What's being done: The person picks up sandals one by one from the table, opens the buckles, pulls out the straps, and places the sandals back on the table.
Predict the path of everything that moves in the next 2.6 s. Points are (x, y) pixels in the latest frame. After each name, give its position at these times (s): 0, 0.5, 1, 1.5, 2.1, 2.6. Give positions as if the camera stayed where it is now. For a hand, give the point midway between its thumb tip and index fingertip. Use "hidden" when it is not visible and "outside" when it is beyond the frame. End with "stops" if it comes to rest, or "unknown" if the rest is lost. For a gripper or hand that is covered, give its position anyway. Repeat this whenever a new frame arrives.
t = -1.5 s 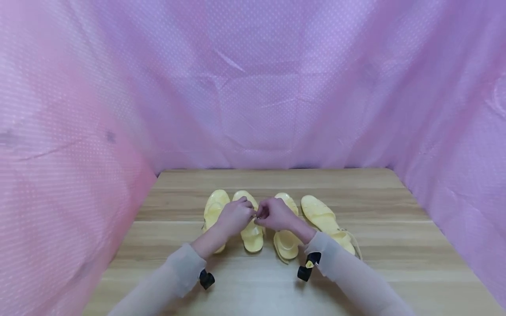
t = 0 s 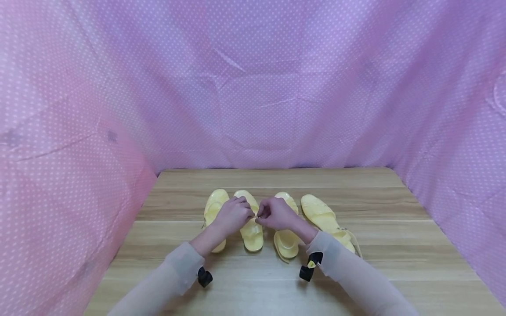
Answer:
left hand: (249, 218) (249, 219) (251, 218) (250, 217) (248, 190) (253, 195)
right hand: (256, 222) (256, 221) (256, 221) (255, 220) (245, 241) (238, 239)

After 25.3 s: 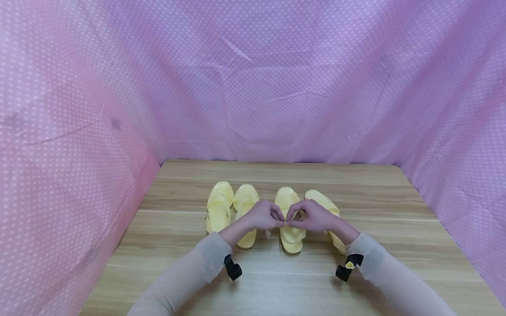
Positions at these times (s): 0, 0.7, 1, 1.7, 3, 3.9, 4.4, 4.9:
yellow sandal: (289, 219) (291, 220) (291, 220) (290, 221) (291, 220) (290, 219) (279, 216) (275, 214)
left hand: (283, 227) (284, 228) (284, 228) (284, 228) (282, 227) (292, 194) (302, 194) (344, 227)
right hand: (288, 227) (290, 231) (291, 230) (288, 230) (291, 230) (284, 235) (293, 225) (350, 230)

